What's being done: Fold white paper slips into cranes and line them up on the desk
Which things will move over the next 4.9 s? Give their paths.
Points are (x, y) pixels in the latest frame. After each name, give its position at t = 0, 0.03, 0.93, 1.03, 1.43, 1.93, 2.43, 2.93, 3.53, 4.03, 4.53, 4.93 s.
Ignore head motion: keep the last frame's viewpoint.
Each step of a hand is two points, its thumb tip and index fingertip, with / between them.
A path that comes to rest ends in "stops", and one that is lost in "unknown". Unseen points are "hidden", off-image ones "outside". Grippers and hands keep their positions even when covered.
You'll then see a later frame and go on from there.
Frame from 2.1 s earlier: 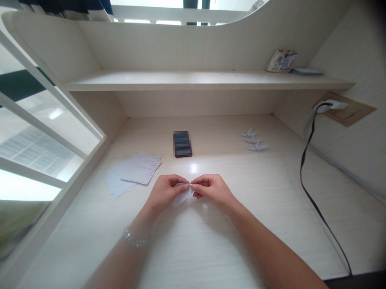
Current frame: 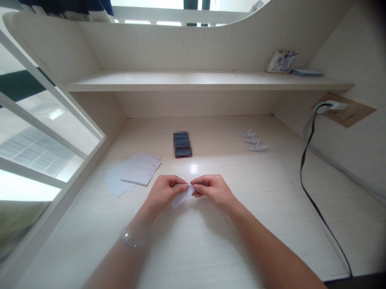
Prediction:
white paper slip being folded: (182, 197) (181, 197) (186, 193) (184, 191) (181, 188) (184, 190) (185, 190) (185, 193) (188, 196) (177, 187) (189, 196) (185, 190)
left hand: (188, 186)/(189, 188) (188, 186)/(189, 188) (187, 180)/(189, 185) (186, 180)/(187, 184) (183, 178)/(182, 181) (185, 179)/(185, 184) (185, 180)/(185, 185) (186, 181)/(187, 186) (189, 186)/(190, 189) (179, 179)/(178, 182) (188, 186)/(189, 190) (184, 179)/(185, 182)
right hand: (193, 187)/(189, 185) (192, 187)/(189, 186) (194, 183)/(194, 188) (194, 182)/(194, 189) (199, 176)/(197, 185) (194, 182)/(195, 193) (194, 185)/(196, 194) (192, 184)/(195, 193) (192, 187)/(192, 192) (204, 186)/(203, 189) (200, 193)/(198, 195) (198, 183)/(198, 186)

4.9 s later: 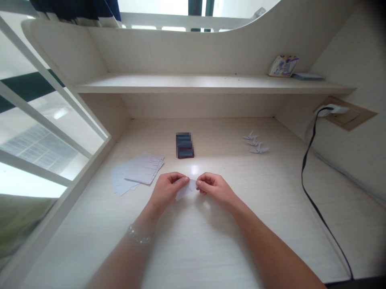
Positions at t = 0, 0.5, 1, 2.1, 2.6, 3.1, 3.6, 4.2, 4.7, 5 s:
white paper slip being folded: (188, 189) (189, 205) (192, 176) (188, 187) (189, 191) (192, 182) (197, 179) (194, 184) (191, 189) (190, 190)
left hand: (187, 179)/(188, 182) (189, 191)/(192, 196) (185, 176)/(186, 173) (187, 179)/(183, 173) (188, 180)/(187, 171) (197, 185)/(196, 176) (192, 181)/(191, 175) (192, 182)/(192, 180) (189, 183)/(190, 180) (188, 182)/(190, 180)
right hand: (201, 183)/(200, 186) (200, 191)/(200, 194) (206, 175)/(205, 178) (201, 188)/(200, 191) (198, 187)/(198, 191) (198, 184)/(198, 188) (200, 180)/(201, 179) (199, 182)/(201, 182) (200, 186)/(196, 182) (203, 186)/(196, 182)

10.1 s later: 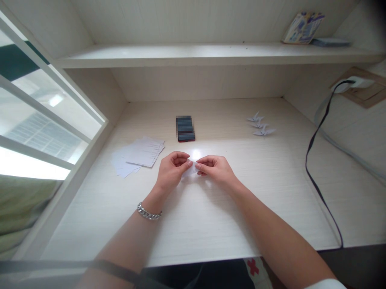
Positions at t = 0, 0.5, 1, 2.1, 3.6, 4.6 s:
left hand: (193, 163)/(190, 158) (196, 166)/(193, 161) (195, 164)/(192, 158) (196, 166)/(194, 160) (193, 163)/(191, 160) (194, 163)/(194, 165)

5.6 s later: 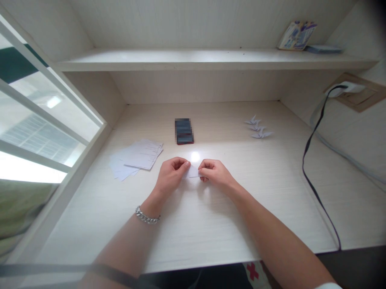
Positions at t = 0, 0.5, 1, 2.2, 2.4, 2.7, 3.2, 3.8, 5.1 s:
white paper slip being folded: (192, 171) (191, 168) (190, 170) (196, 176) (198, 177) (204, 173) (199, 171) (192, 161) (190, 160)
left hand: (191, 164)/(190, 167) (187, 162)/(185, 163) (188, 163)/(187, 165) (192, 170)/(194, 173) (191, 175)/(197, 174) (191, 171)/(195, 172) (195, 167)/(195, 168) stops
right hand: (201, 173)/(201, 175) (202, 173)/(202, 174) (201, 168)/(200, 170) (200, 167)/(200, 168) (203, 167)/(203, 169) (207, 164)/(209, 166) (204, 160)/(203, 164) (198, 168)/(195, 168) (199, 166)/(193, 165)

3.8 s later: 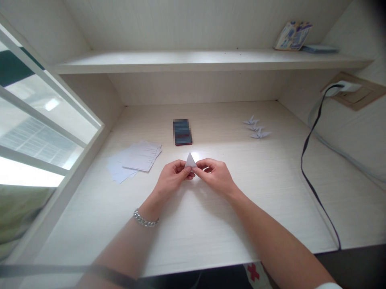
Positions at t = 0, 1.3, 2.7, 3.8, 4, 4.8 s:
white paper slip being folded: (191, 162) (188, 161) (201, 167) (192, 164) stops
left hand: (194, 168)/(194, 169) (191, 167)/(192, 168) (192, 168)/(195, 159) (186, 162)/(187, 162) (185, 161)/(187, 162) (189, 163)/(190, 162)
right hand: (196, 169)/(194, 169) (197, 167)/(192, 166) (205, 168)/(195, 161) (199, 162)/(198, 158) (198, 164)/(198, 158) (204, 157)/(202, 153)

